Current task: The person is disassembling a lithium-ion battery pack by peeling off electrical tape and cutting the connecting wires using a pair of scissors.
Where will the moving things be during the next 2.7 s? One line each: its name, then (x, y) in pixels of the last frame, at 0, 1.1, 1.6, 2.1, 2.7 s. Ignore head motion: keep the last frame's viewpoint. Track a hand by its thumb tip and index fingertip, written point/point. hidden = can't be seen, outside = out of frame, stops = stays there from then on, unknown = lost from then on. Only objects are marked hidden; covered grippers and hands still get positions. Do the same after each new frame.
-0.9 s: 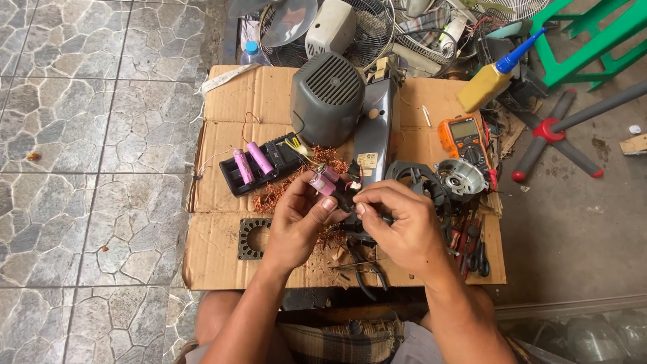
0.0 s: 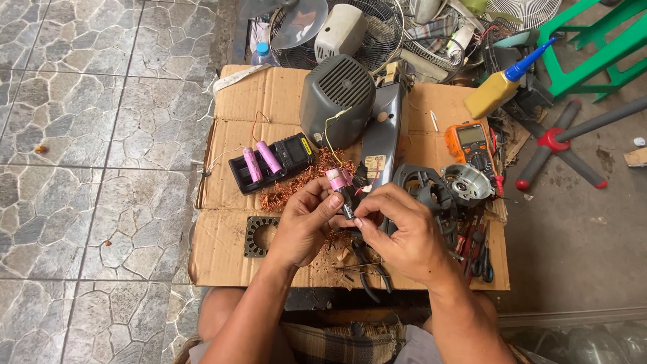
left hand: (338, 195)/(345, 183) (317, 185)/(338, 191) (322, 186)/(346, 182) (320, 190)/(344, 168) (343, 205)/(341, 168)
right hand: (361, 218)/(354, 212) (361, 209)/(361, 194) (359, 212)/(356, 202) (362, 209)/(358, 200) (362, 213)/(365, 202)

